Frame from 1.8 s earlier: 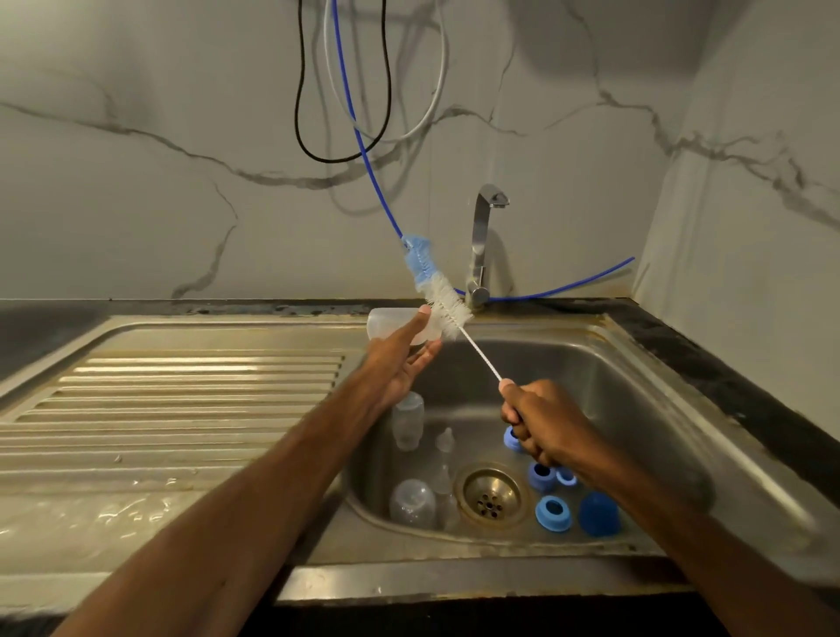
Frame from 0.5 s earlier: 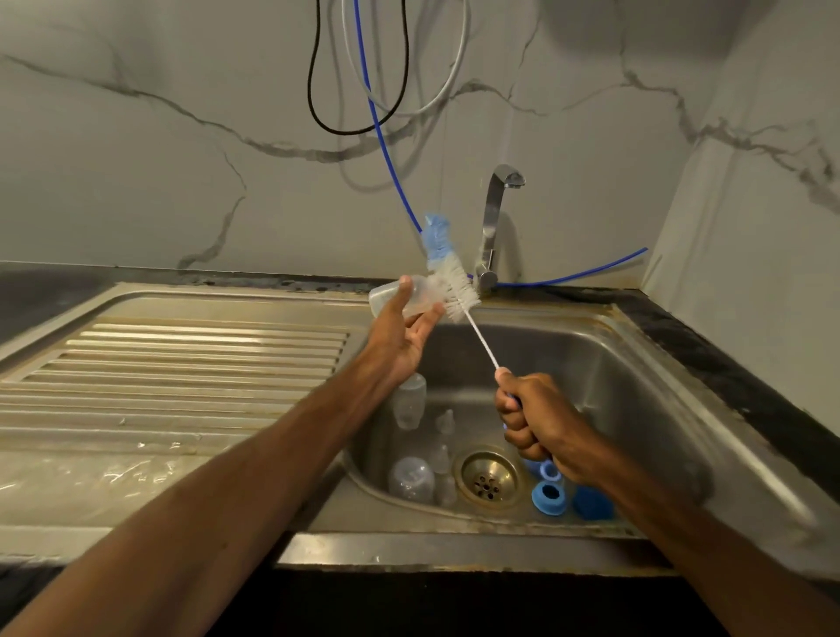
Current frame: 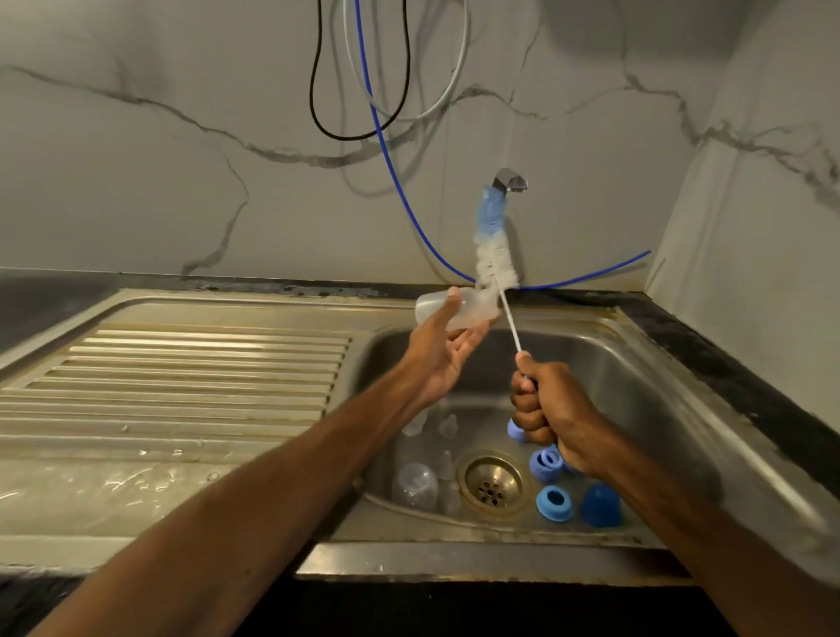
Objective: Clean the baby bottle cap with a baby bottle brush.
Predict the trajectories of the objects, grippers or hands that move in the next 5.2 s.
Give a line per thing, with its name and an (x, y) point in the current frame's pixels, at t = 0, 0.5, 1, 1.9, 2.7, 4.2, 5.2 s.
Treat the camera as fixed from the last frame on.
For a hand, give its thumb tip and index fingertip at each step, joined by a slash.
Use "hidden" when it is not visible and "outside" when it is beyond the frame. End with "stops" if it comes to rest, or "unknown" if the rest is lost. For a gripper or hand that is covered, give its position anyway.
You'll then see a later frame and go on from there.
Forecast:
blue and white bottle brush: (501, 289) (483, 316) (490, 303) (495, 305) (488, 307) (479, 301) (485, 359)
clear baby bottle: (454, 309) (429, 305) (441, 308) (417, 417) hidden (402, 437) (402, 437)
clear bottle nipple: (446, 466) (446, 466) (446, 466) (446, 466) hidden (409, 304) (381, 315)
left hand: (461, 296)/(467, 307) (443, 291)/(448, 303) (454, 295)/(450, 308) (423, 447)/(410, 392) (457, 414)/(450, 371) (402, 301)/(415, 303) (383, 299)/(388, 306)
right hand: (521, 356)/(529, 389) (514, 375)/(527, 401) (514, 364)/(524, 391) (528, 356)/(535, 388) (522, 355)/(531, 390) (531, 351)/(530, 396) (554, 399)/(565, 423)

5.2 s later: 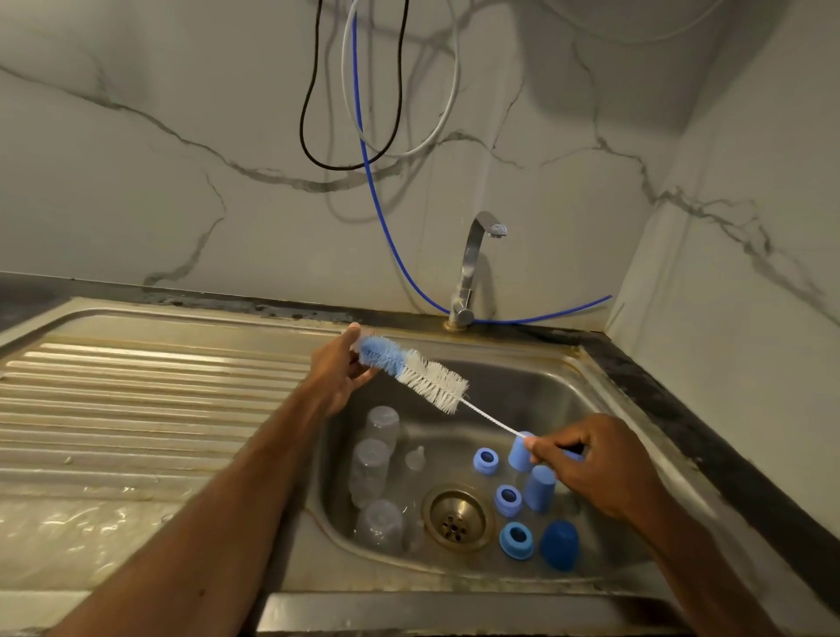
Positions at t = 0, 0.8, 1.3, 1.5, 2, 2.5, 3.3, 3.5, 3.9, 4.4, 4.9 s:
blue and white bottle brush: (459, 398) (460, 374) (454, 390) (467, 372) (468, 382) (458, 378) (453, 389) (453, 380) (471, 340) (453, 355) (430, 354)
clear bottle nipple: (357, 345) hidden hidden hidden hidden hidden hidden hidden (353, 313) (411, 327) hidden
left hand: (359, 328)/(364, 336) (351, 314)/(365, 317) (354, 313)/(370, 315) (358, 316)/(374, 319) (357, 316)/(374, 318) (355, 317)/(374, 319) (349, 316)/(366, 317) (350, 311)/(371, 311) (348, 298)/(365, 300) (403, 313)/(415, 323) (397, 327)/(402, 329)
right hand: (524, 442)/(534, 466) (544, 428)/(546, 427) (541, 443)/(550, 437) (561, 414)/(565, 445) (554, 418)/(556, 455) (552, 420)/(555, 454) (543, 436)/(545, 441) (546, 424)/(556, 472) (556, 418)/(540, 432) (513, 428)/(497, 450) (481, 416)/(471, 451)

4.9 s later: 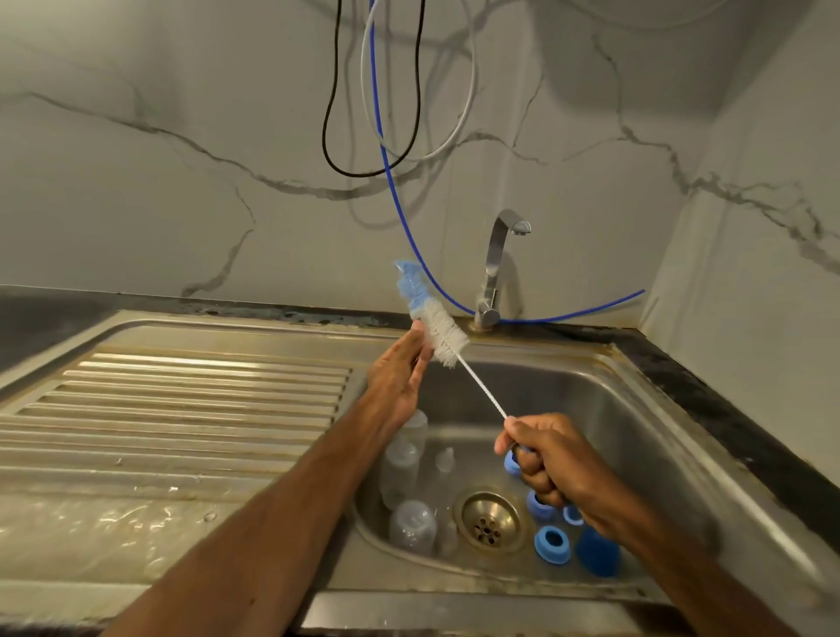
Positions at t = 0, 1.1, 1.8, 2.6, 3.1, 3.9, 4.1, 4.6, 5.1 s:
blue and white bottle brush: (457, 355) (479, 348) (498, 336) (493, 348) (500, 334) (491, 344) (486, 352) (485, 348) (498, 335)
clear bottle nipple: hidden (462, 346) (485, 349) (479, 349) (486, 340) (481, 351) (458, 338) (468, 348) (483, 345)
left hand: (422, 329)/(427, 331) (454, 339)/(456, 340) (482, 340)/(493, 355) (473, 353)/(476, 350) (477, 346)/(482, 341) (482, 355)/(485, 349) (460, 340)/(459, 337) (462, 345)/(465, 342) (479, 340)/(483, 341)
right hand: (510, 417)/(501, 453) (525, 416)/(522, 450) (540, 406)/(531, 437) (536, 416)/(530, 449) (540, 411)/(535, 441) (535, 413)/(529, 444) (532, 416)/(527, 451) (533, 414)/(529, 450) (538, 402)/(533, 438)

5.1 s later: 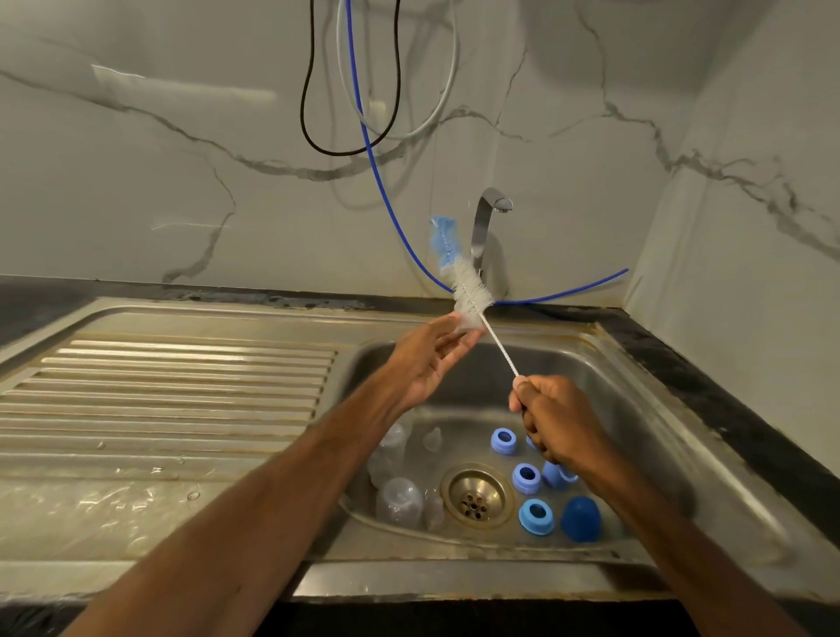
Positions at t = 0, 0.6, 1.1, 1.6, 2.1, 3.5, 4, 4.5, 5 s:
blue and white bottle brush: (480, 313) (469, 319) (465, 327) (469, 344) (466, 342) (481, 325) (467, 345) (478, 352) (474, 369)
clear bottle nipple: (467, 323) (453, 325) (446, 329) (466, 423) hidden hidden (428, 476) stops
periwinkle blue bottle cap ring: (526, 478) (526, 478) (526, 478) (526, 478) (526, 478) hidden (438, 362) (364, 316) (385, 324)
left hand: (463, 319)/(468, 320) (449, 324)/(455, 320) (437, 326)/(447, 325) (465, 439)/(465, 429) (427, 465)/(438, 447) unknown
right hand: (521, 377)/(515, 412) (519, 381)/(514, 418) (514, 386)/(512, 423) (519, 386)/(521, 419) (514, 383)/(518, 418) (529, 373)/(528, 403) (527, 391)/(526, 423) (554, 408)/(552, 428) (548, 419)/(548, 443)

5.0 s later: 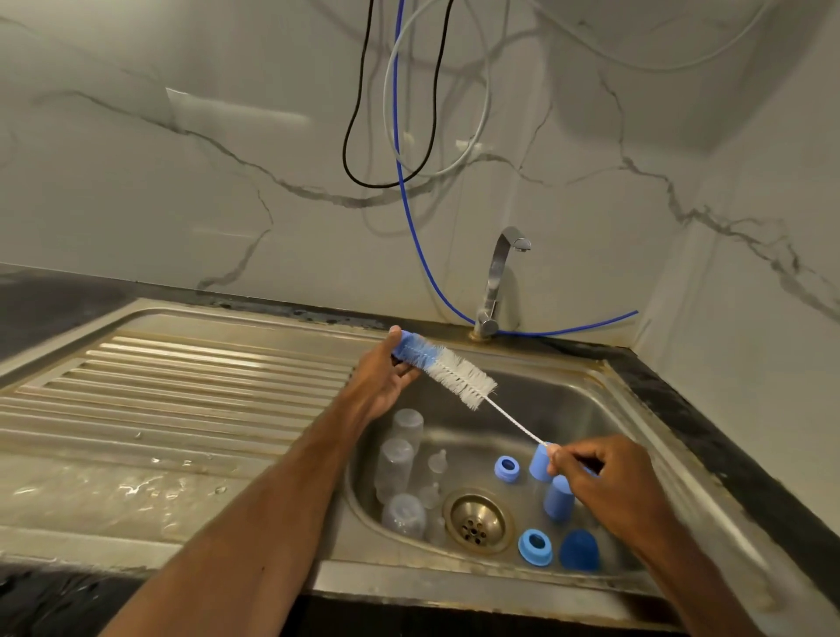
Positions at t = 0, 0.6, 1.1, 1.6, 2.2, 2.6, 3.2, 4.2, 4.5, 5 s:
blue and white bottle brush: (484, 395) (469, 397) (469, 399) (472, 390) (466, 395) (473, 393) (457, 408) (475, 344) (462, 366) (479, 344)
periwinkle blue bottle cap ring: (403, 345) (401, 342) (409, 347) (449, 354) (432, 357) (442, 353) (364, 335) (442, 335) (426, 338) (468, 357)
left hand: (402, 332)/(412, 341) (389, 328)/(406, 336) (398, 331)/(420, 338) (438, 339)/(459, 351) (426, 340)/(442, 352) (436, 338)/(455, 352) (354, 328)/(376, 338) (435, 318)/(448, 327) (426, 325)/(436, 328) (464, 342)/(473, 342)
right hand: (552, 449)/(551, 472) (529, 442)/(527, 478) (522, 440)/(521, 481) (516, 434)/(518, 467) (505, 441)/(504, 480) (516, 433)/(511, 470) (513, 452)/(518, 484) (527, 396)/(509, 410) (510, 422)/(497, 443) (522, 409)/(510, 426)

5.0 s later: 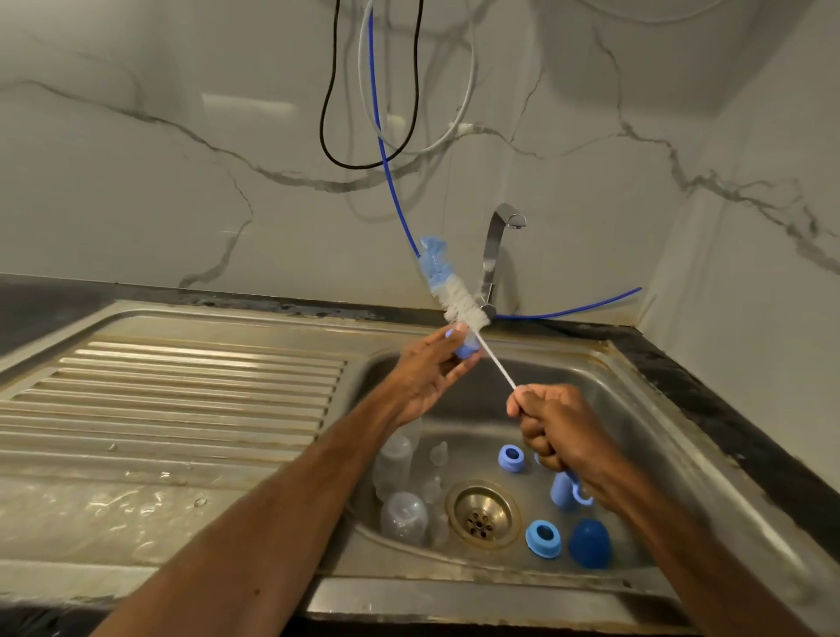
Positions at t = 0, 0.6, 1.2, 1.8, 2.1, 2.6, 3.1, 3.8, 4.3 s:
blue and white bottle brush: (475, 330) (469, 353) (488, 343) (508, 329) (484, 349) (495, 330) (487, 339) (498, 324) (494, 340)
periwinkle blue bottle cap ring: (465, 344) (430, 328) (458, 332) (500, 348) (440, 332) (466, 334) (440, 329) (485, 340) (460, 338)
left hand: (459, 329)/(469, 329) (438, 318)/(445, 317) (455, 318)/(465, 321) (493, 344)/(508, 348) (446, 327)/(452, 324) (461, 325)/(470, 327) (438, 321)/(445, 321) (475, 331)/(487, 338) (467, 330)/(471, 326)
right hand: (523, 398)/(511, 416) (523, 415)/(517, 438) (538, 411)/(526, 432) (547, 393)/(532, 408) (536, 408)/(525, 431) (541, 399)/(529, 416) (541, 401)/(527, 425) (539, 393)/(528, 412) (540, 403)/(532, 424)

